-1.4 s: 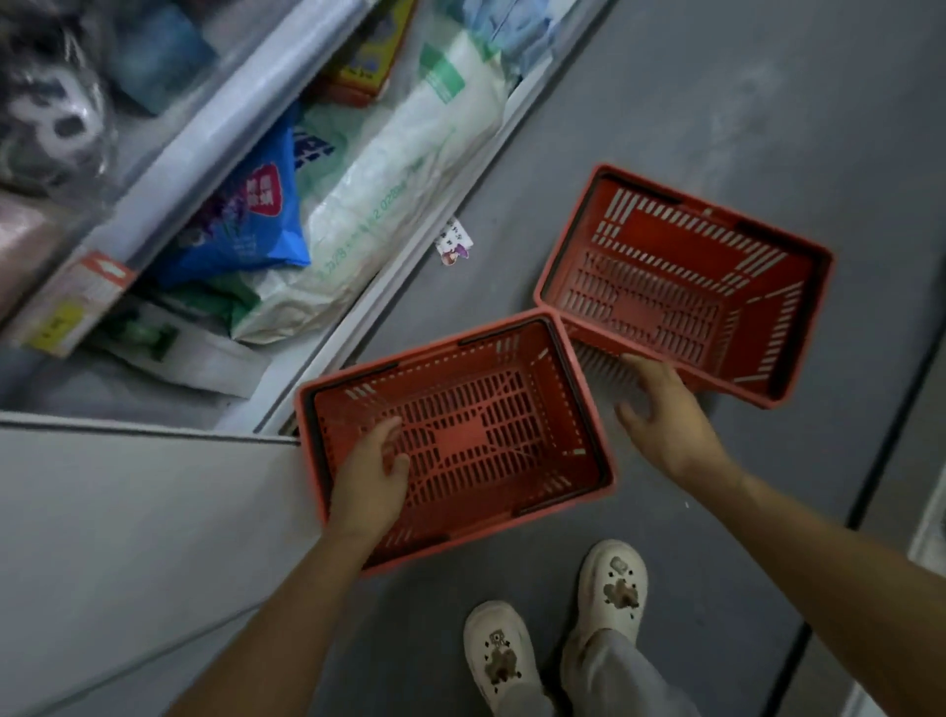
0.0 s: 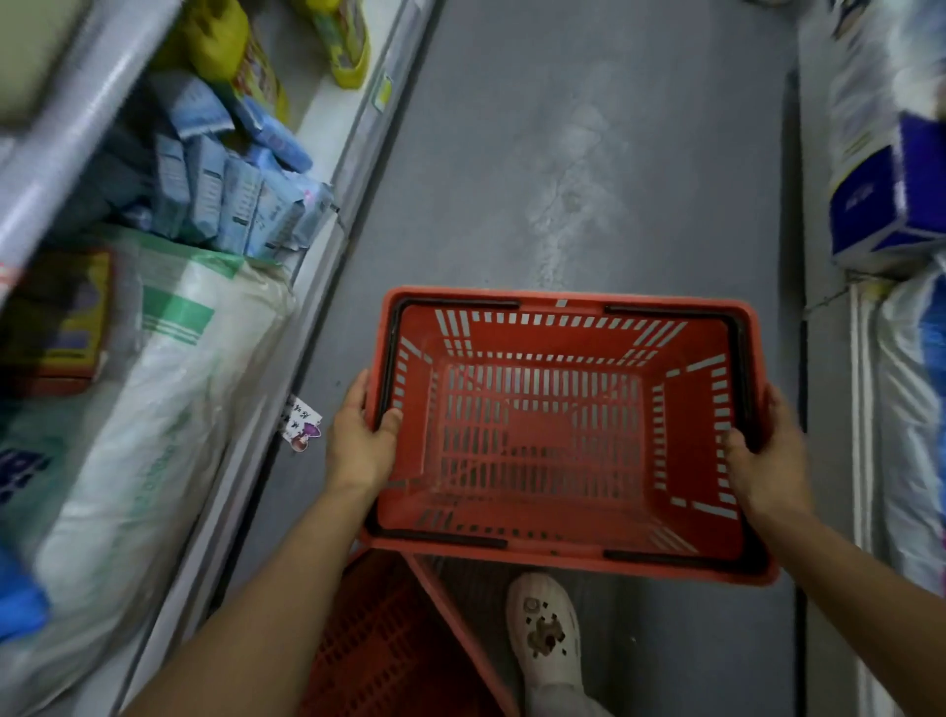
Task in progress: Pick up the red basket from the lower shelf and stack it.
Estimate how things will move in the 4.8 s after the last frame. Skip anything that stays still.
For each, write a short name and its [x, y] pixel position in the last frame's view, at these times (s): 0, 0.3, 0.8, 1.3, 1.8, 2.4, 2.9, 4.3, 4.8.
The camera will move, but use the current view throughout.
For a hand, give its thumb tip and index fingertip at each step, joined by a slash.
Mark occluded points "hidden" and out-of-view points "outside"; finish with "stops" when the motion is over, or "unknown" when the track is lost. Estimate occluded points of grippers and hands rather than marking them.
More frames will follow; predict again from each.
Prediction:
red plastic shopping basket: [566, 432] [569, 556] outside outside outside outside hidden hidden hidden
left hand: [396, 410]/[374, 369] [311, 525]/[285, 461] outside outside outside outside unknown
right hand: [727, 425]/[752, 383] [822, 502]/[845, 426] outside/[537, 695] outside/[404, 644] [442, 697]/[437, 642] outside/[444, 672] unknown

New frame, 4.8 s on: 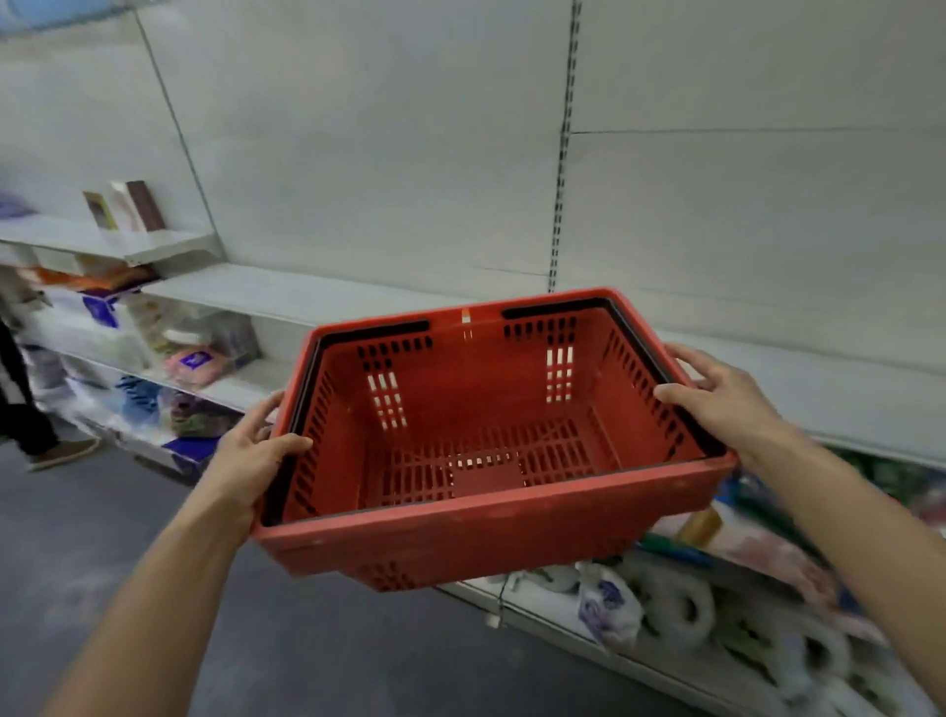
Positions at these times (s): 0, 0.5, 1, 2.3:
red plastic shopping basket: [485, 436] [875, 360] outside outside
red plastic shopping basket: hidden [849, 470] outside outside
left hand: [307, 446]/[295, 391] [647, 313]/[631, 259] [795, 261]/[779, 226] outside
right hand: [658, 393]/[659, 344] outside outside outside

